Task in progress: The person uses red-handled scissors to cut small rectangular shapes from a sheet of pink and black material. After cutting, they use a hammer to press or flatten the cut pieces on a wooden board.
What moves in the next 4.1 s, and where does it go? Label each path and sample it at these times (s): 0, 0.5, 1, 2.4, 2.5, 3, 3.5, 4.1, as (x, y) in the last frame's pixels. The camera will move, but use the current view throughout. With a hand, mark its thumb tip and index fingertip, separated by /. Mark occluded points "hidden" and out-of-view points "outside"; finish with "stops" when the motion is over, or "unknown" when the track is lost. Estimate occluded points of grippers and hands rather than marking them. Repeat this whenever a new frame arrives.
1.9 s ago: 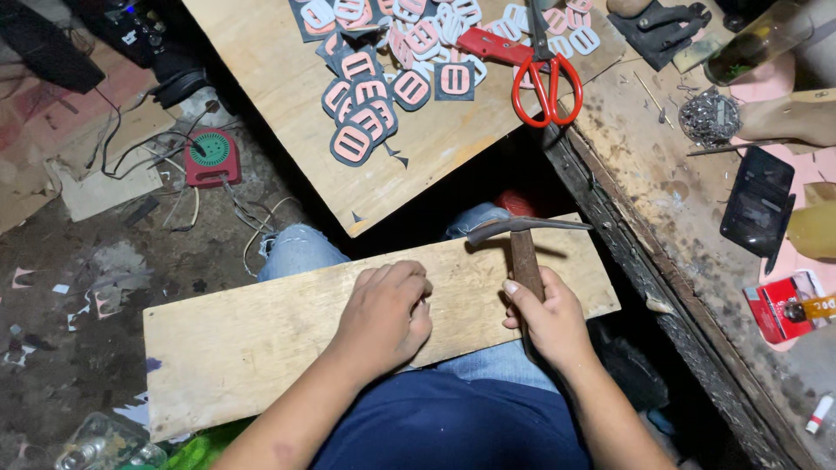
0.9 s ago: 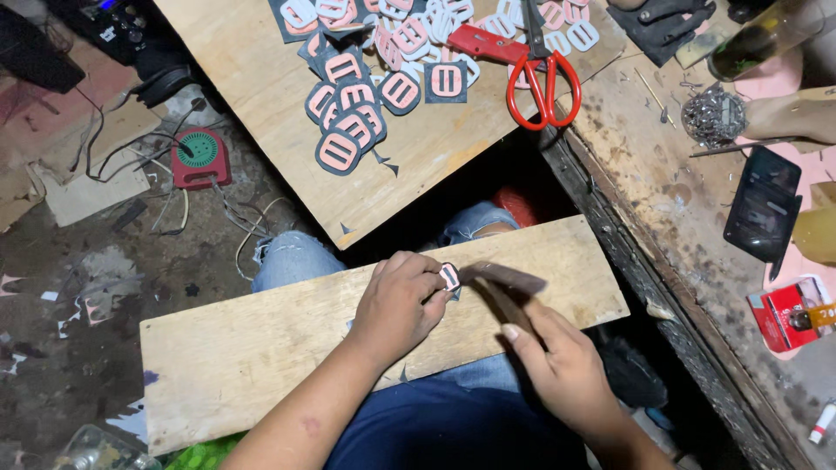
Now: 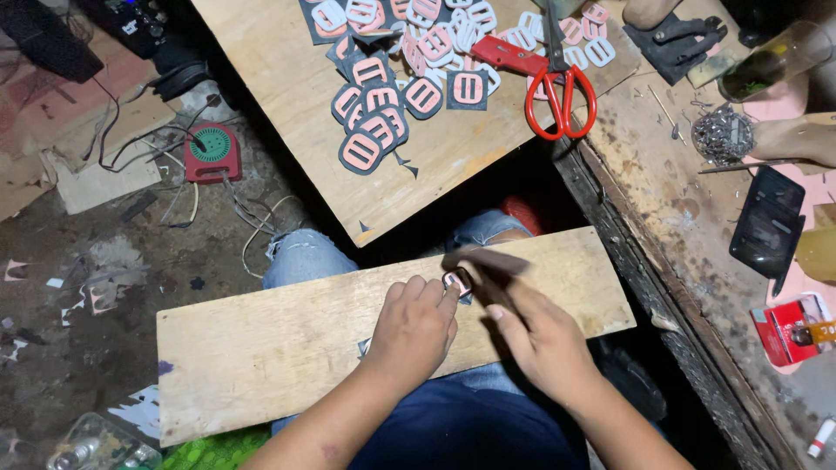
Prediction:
hammer with wooden handle: (498, 290) (526, 291) (507, 291) (524, 302) (505, 302) (543, 312) (544, 316) (555, 274)
pink and black buckle piece: (456, 282) (476, 279) (466, 281) (480, 279) (478, 281) (470, 293) (456, 290) (440, 236)
left hand: (451, 321)/(456, 289) (465, 300)/(482, 281) (463, 324)/(475, 286) (467, 332)/(475, 297) (468, 330)/(476, 301) (472, 301)/(469, 283) (453, 284)/(454, 277) (424, 233)/(426, 224)
right hand: (498, 313)/(504, 278) (523, 316)/(533, 280) (505, 316)/(512, 278) (520, 327)/(520, 295) (506, 324)/(509, 288) (538, 325)/(564, 294) (498, 291)/(493, 283) (450, 249)/(444, 224)

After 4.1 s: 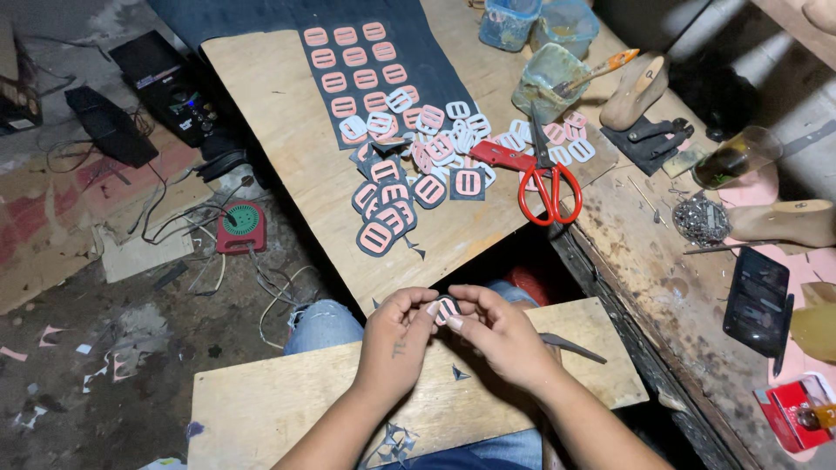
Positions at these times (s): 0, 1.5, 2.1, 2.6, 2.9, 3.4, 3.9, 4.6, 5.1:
hammer with wooden handle: (556, 347) (588, 375) (589, 334) (493, 273) (504, 283) (507, 286) (515, 290) stops
pink and black buckle piece: (445, 309) (476, 154) stops
pink and black buckle piece: (375, 238) (456, 337) (465, 332) (472, 334) stops
left hand: (431, 306)/(433, 297) (451, 331)/(450, 325) (460, 328)/(452, 324) (465, 330)/(459, 321) (465, 328)/(457, 319) (461, 322)/(454, 322) (460, 322)/(457, 325) (461, 325)/(459, 323) (461, 322)/(461, 319)
right hand: (456, 321)/(450, 296) (636, 410)/(656, 375) (541, 328)/(548, 319) (497, 323)/(509, 291) (500, 336)/(514, 305) (500, 335)/(513, 307) (501, 339)/(511, 315) stops

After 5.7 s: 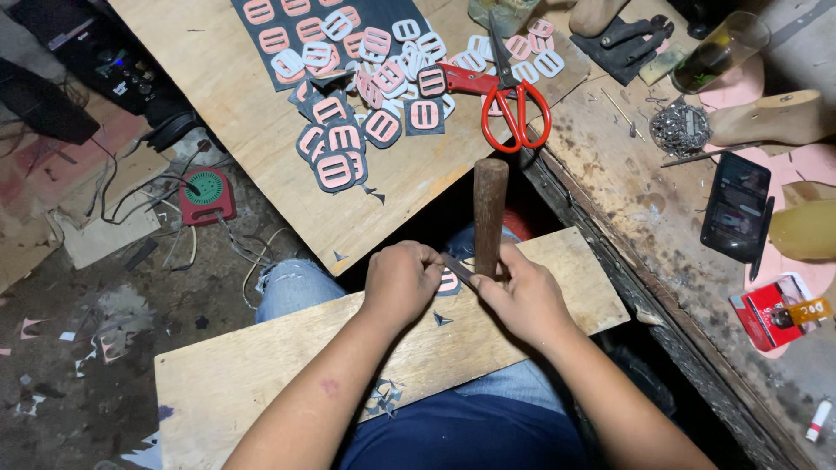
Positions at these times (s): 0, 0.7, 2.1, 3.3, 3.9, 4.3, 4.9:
hammer with wooden handle: (489, 231) (493, 230) (482, 233) (467, 227) (472, 224) (495, 230) (485, 228)
left hand: (439, 267)/(438, 262) (439, 270)/(436, 268) (440, 272)/(437, 272) (440, 278)/(434, 276) stops

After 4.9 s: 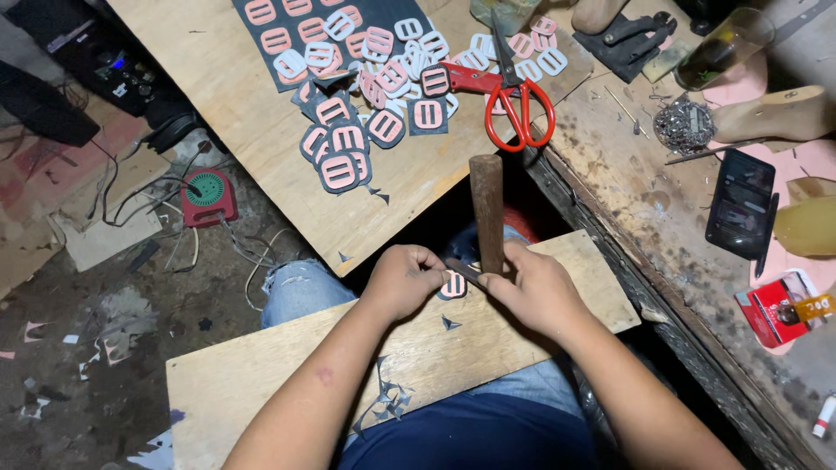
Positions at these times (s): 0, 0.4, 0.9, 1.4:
hammer with wooden handle: (489, 227) (497, 244) (492, 238) (533, 233)

